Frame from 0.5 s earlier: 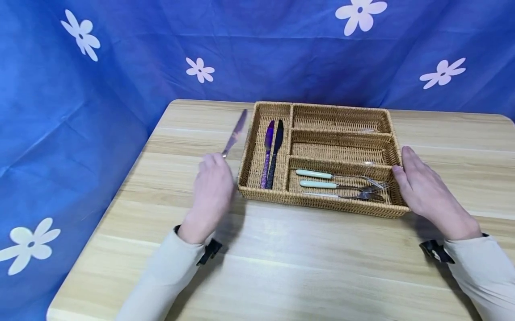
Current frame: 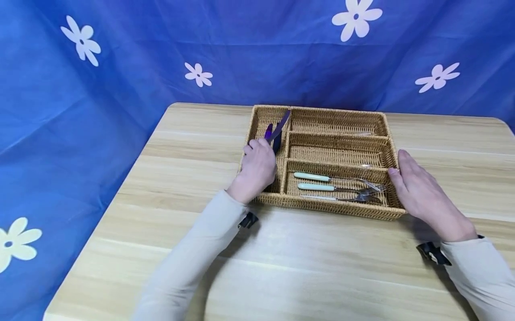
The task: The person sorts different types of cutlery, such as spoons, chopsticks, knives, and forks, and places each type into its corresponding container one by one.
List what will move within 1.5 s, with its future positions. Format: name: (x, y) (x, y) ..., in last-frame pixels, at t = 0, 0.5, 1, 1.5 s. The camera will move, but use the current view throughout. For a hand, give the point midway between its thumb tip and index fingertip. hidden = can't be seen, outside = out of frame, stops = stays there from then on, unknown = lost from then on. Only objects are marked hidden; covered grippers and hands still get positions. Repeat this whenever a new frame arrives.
metal table knife: (274, 136) (266, 142) (266, 150) (266, 151)
left hand: (248, 158) (250, 159) (251, 164) (251, 169)

